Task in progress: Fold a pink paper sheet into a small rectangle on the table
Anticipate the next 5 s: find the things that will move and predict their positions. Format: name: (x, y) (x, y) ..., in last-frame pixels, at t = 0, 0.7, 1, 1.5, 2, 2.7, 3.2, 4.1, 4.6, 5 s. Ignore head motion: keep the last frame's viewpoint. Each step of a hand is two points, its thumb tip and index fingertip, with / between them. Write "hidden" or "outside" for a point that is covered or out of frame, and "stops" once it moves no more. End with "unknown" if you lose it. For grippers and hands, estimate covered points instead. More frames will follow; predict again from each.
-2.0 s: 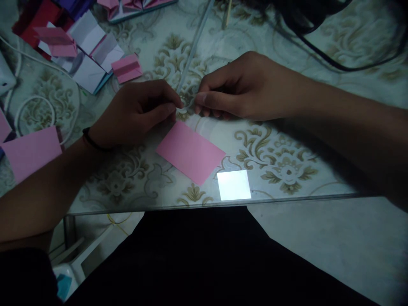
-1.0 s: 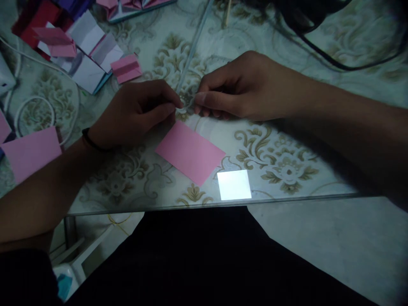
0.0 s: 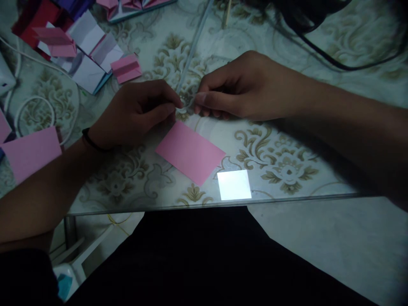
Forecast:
left hand: (174, 109)/(182, 107) (174, 110)/(181, 109) (174, 110)/(181, 109) (170, 108)/(176, 111) stops

